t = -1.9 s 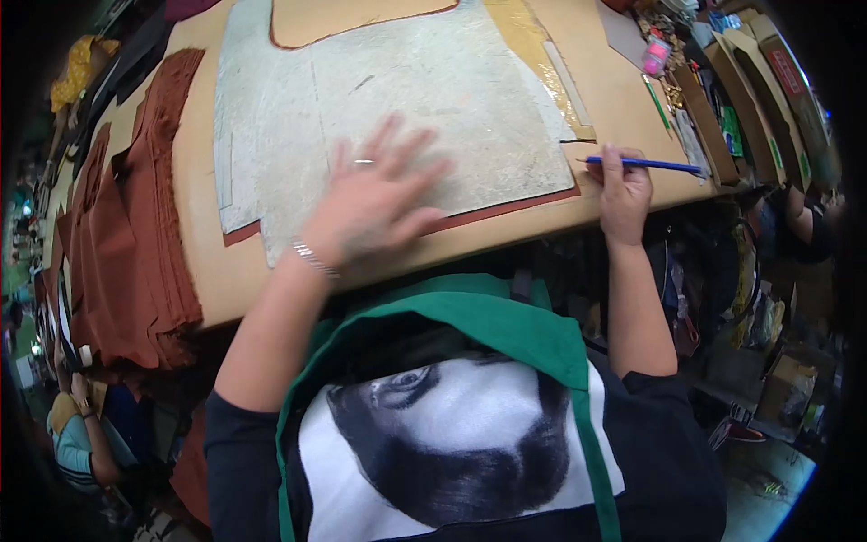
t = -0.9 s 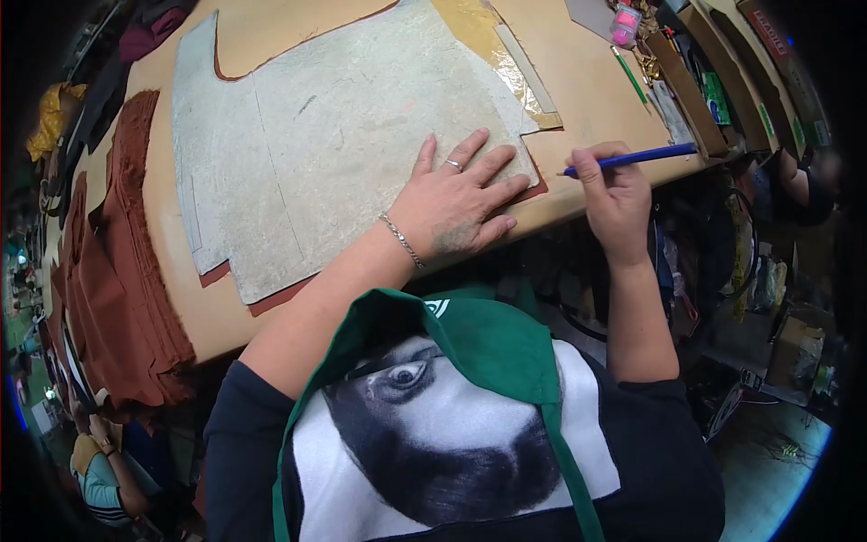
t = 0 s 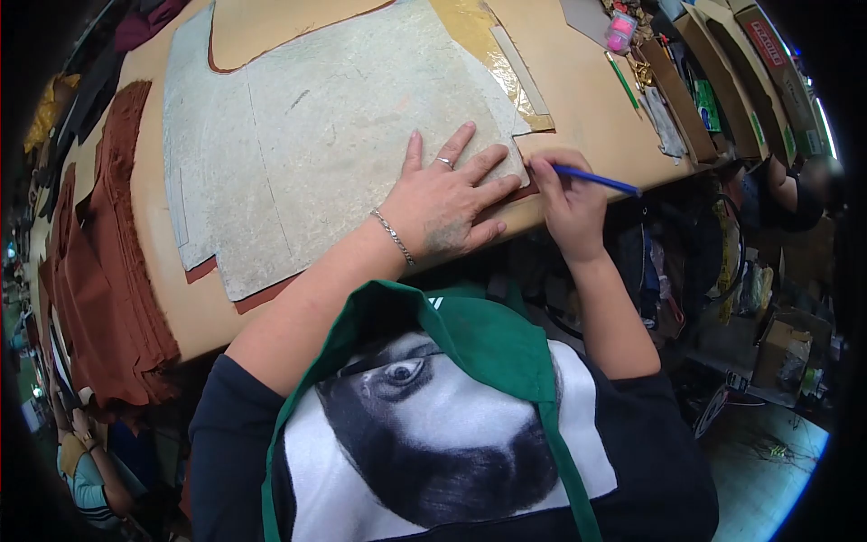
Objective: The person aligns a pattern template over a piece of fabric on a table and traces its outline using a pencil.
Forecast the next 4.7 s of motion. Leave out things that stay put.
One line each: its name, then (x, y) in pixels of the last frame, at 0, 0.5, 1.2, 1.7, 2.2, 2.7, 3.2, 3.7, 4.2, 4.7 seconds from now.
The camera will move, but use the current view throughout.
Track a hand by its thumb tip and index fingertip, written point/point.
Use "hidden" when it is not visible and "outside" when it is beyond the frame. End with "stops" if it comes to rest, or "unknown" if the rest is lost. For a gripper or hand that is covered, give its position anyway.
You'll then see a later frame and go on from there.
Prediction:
blue pencil: (585, 176) (619, 198) (194, 246) (219, 227) (258, 287) (595, 164) (513, 97) (282, 49) outside outside
left hand: (498, 224)/(514, 179) (457, 181)/(461, 159) (177, 253)/(159, 227) (180, 254)/(162, 226) (234, 273)/(189, 226) (239, 277)/(195, 221) (221, 218)/(202, 184) (250, 169)/(229, 135) (194, 39)/(192, 29) (202, 24)/(193, 20)
right hand: (540, 164)/(541, 162) (565, 195)/(560, 193) (182, 272)/(183, 262) (211, 253)/(213, 246) (244, 303)/(238, 295) (550, 177)/(557, 173) (472, 110)/(475, 94) (264, 73)/(274, 74) outside (181, 8)/(190, 4)

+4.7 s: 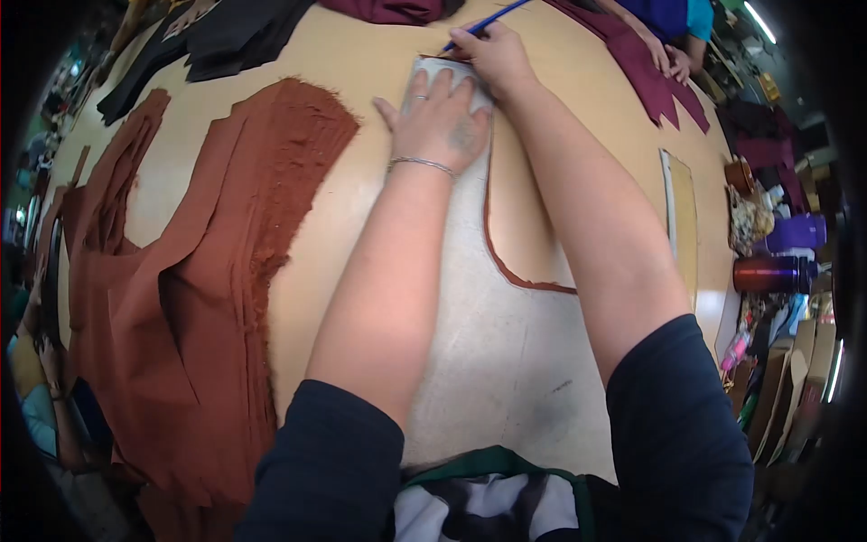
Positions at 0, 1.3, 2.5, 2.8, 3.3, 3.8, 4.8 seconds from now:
blue pencil: (485, 23) (557, 69) (534, 73) (529, 151) (551, 230) (527, 74) (554, 255)
left hand: (482, 111)/(464, 80) (478, 112)/(464, 81) (479, 112)/(463, 79) (477, 112)/(462, 79) (465, 232)/(455, 162) (497, 292)/(465, 168) (495, 291)/(463, 173)
right hand: (449, 34)/(457, 36) (516, 68)/(522, 72) (497, 106)/(504, 107) (495, 178)/(504, 170) (509, 247)/(515, 239) (496, 112)/(503, 107) (522, 280)/(522, 271)

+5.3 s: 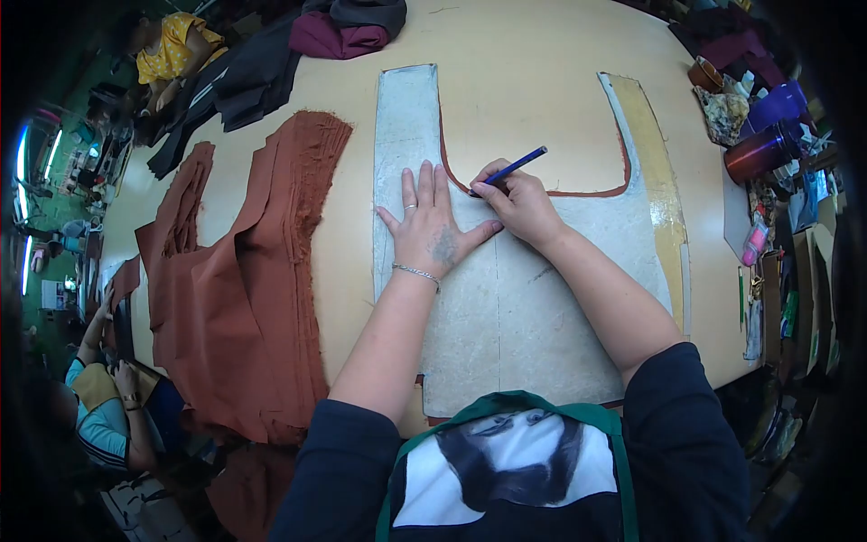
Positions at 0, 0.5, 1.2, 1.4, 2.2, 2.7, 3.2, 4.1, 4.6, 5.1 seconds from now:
blue pencil: (508, 169) (463, 137) (625, 173) (568, 158) (551, 165) (634, 169) (658, 136) (631, 165) (659, 157) (650, 113)
left hand: (496, 230)/(434, 167) (495, 229)/(431, 168) (495, 229)/(436, 167) (495, 228)/(434, 168) (495, 231)/(434, 168) (599, 262)/(607, 230) unknown
right hand: (480, 186)/(482, 184) (450, 163)/(454, 157) (594, 187)/(595, 186) (546, 184)/(549, 180) (533, 187)/(535, 183) (608, 183)/(607, 183) (636, 153)/(635, 149) (608, 183)/(611, 178) (632, 168)/(633, 166) (628, 126)/(629, 123)

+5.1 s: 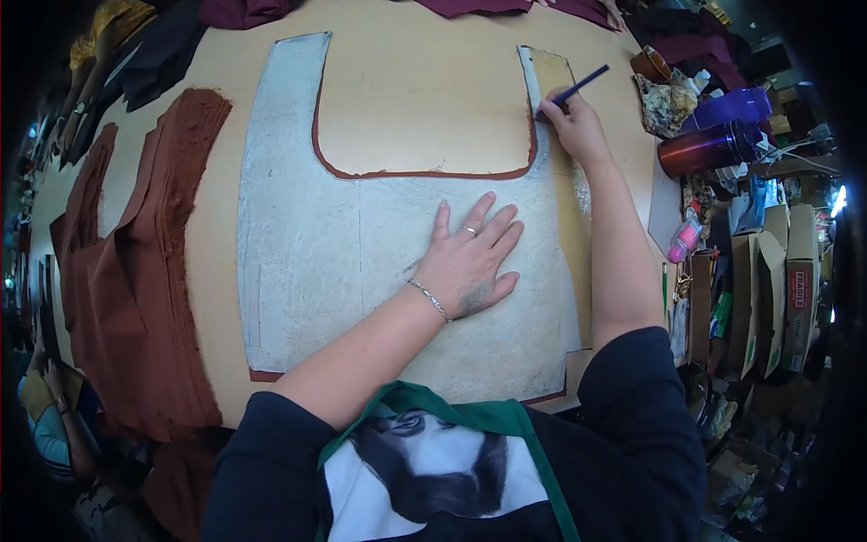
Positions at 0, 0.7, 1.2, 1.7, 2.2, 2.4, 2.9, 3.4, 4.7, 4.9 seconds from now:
blue pencil: (572, 91) (359, 120) (573, 131) (551, 103) (561, 106) (562, 67) (607, 68) (584, 68) (585, 69) (592, 60)
right hand: (542, 103)/(545, 101) (353, 159)/(368, 153) (540, 146)/(542, 147) (533, 123)/(536, 125) (538, 124)/(540, 123) (535, 81)/(537, 83) (595, 78)/(589, 80) (569, 87)/(575, 91) (567, 90)/(577, 94) (580, 70)/(579, 78)

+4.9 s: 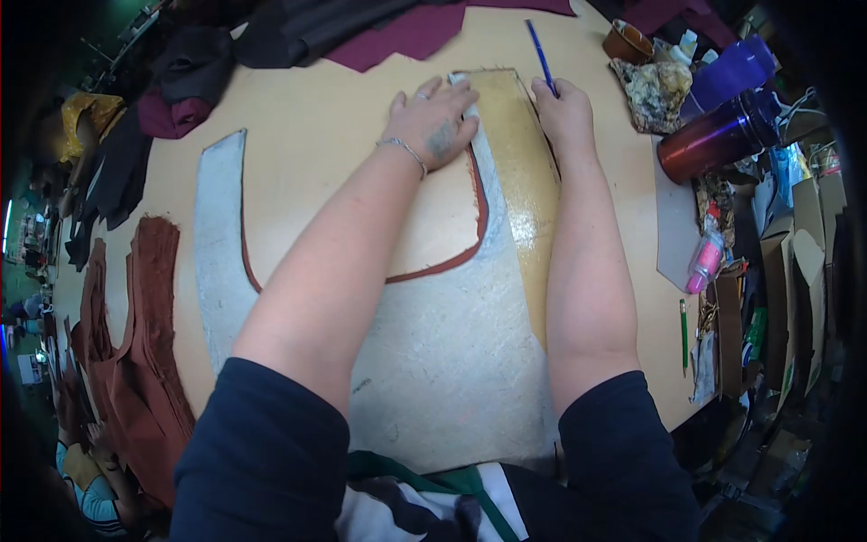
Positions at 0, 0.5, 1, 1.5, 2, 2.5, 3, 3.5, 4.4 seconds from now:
blue pencil: (543, 62) (495, 32) (486, 36) (511, 40) (564, 65) (602, 153) (555, 74) (590, 99) (631, 252)
left hand: (470, 120)/(470, 92) (481, 126)/(468, 93) (483, 126)/(473, 89) (494, 136)/(473, 88) (520, 162)/(495, 96) (525, 177)/(501, 102) (524, 177)/(502, 104) (526, 179)/(507, 99) (583, 336)/(574, 253)
right hand: (530, 81)/(534, 91) (462, 40)/(467, 45) (473, 42)/(486, 48) (491, 42)/(504, 50) (536, 65)/(540, 67) (570, 147)/(571, 146) (539, 80)/(543, 78) (558, 119)/(561, 116) (607, 260)/(608, 251)

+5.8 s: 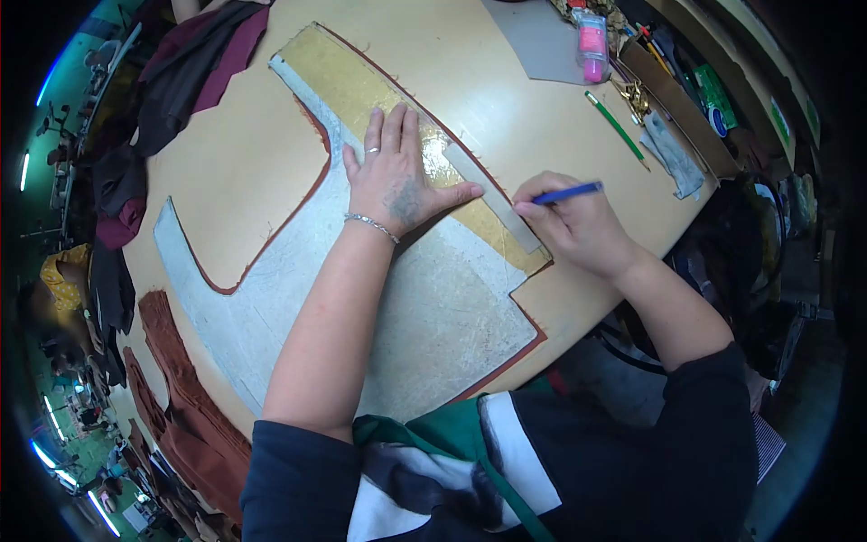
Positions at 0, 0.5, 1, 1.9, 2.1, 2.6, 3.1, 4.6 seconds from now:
blue pencil: (559, 195) (540, 188) (573, 156) (455, 84) (543, 177) (459, 40) (480, 162) (393, 116)
grey and yellow pattern template: (355, 305) (355, 305) (355, 305) (355, 305) (355, 305) (355, 305) (318, 297) (280, 384)
left hand: (477, 197)/(403, 109) (477, 198)/(406, 111) (493, 226)/(451, 158) (505, 232)/(444, 150) (505, 232)/(443, 150) (253, 274)/(233, 265) (204, 389)/(209, 384) (215, 488)/(207, 481)
right hand: (512, 199)/(518, 190) (510, 198)/(520, 190) (538, 173)/(540, 175) (452, 126)/(468, 117) (513, 203)/(527, 192) (457, 70)/(457, 70) (486, 188)/(492, 178) (406, 138)/(414, 133)

